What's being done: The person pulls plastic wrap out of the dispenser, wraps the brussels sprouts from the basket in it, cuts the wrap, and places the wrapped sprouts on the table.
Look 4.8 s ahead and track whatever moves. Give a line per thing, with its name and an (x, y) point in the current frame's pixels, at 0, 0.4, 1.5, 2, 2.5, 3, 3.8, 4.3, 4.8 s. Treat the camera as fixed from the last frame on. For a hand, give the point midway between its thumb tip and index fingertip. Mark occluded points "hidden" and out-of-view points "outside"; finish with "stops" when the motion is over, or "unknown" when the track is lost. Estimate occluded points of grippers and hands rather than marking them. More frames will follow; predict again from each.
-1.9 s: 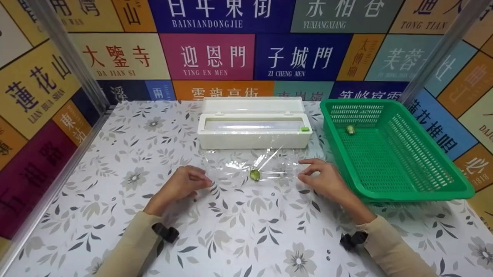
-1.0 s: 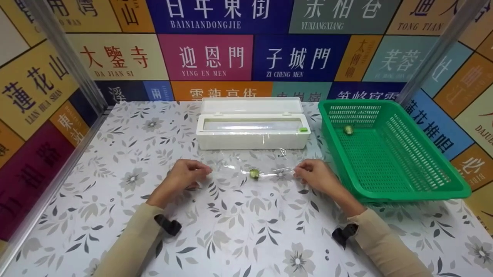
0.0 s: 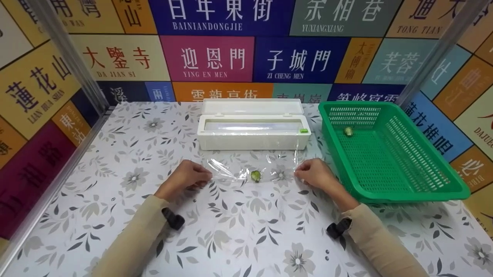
brussels sprout: (256, 176) (256, 176) (255, 176) (255, 173) (255, 170) (255, 167) (254, 165) (254, 163) (255, 161)
sheet of clear plastic wrap: (253, 168) (253, 168) (254, 165) (254, 164) (254, 162) (254, 161) stops
left hand: (216, 173) (220, 163) (257, 171) (257, 169) (256, 166) (256, 166) (258, 163) (256, 159) (256, 159)
right hand: (301, 170) (293, 164) (264, 172) (263, 169) (261, 168) (261, 164) (261, 160) stops

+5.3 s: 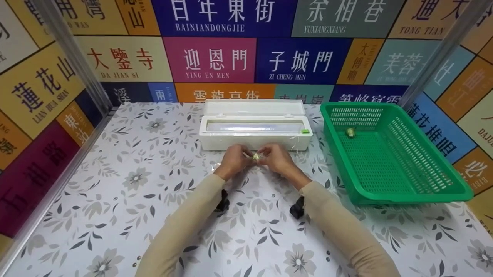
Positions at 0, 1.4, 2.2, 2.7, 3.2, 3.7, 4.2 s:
left hand: (259, 156) (256, 146) (267, 126) (287, 125) (305, 125) stops
right hand: (262, 154) (285, 133) (309, 126) stops

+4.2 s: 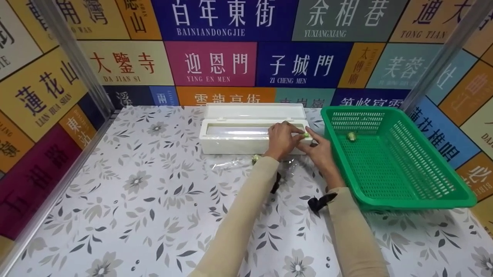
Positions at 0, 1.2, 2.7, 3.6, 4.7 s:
green slide cutter: (306, 135) (287, 135) (261, 134) (256, 135) (212, 134)
left hand: (308, 131) (292, 131) (265, 134) (258, 133) (217, 132)

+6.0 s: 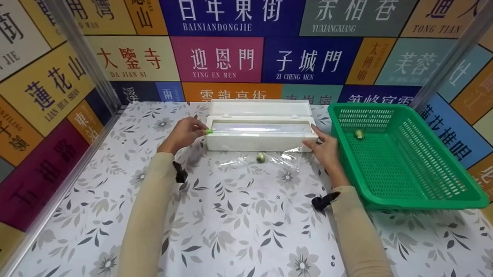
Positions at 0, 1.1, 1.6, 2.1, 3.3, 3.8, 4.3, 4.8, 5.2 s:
left hand: (211, 129) (217, 136) (220, 137) unknown
right hand: (312, 129) (312, 129) (320, 134) (307, 139) (308, 147) (308, 155) (311, 149) (309, 138) (284, 140)

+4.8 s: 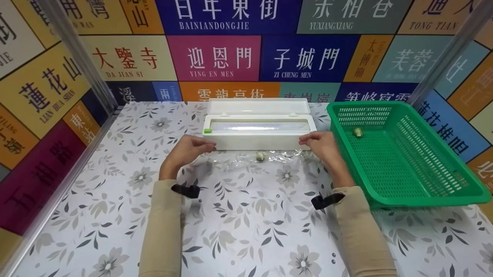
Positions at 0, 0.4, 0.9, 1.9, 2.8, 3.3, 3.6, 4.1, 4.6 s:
sheet of clear plastic wrap: (259, 158) (259, 158) (259, 158) (260, 156) (262, 157) (261, 164) (265, 170) (267, 173) (262, 164)
left hand: (220, 144) (246, 139) (261, 147) (262, 155) (266, 161) (264, 159) (262, 160) (261, 158) (265, 161)
right hand: (308, 137) (283, 139) (270, 146) (267, 155) (271, 153) (267, 162) (270, 153) (269, 162) (266, 162)

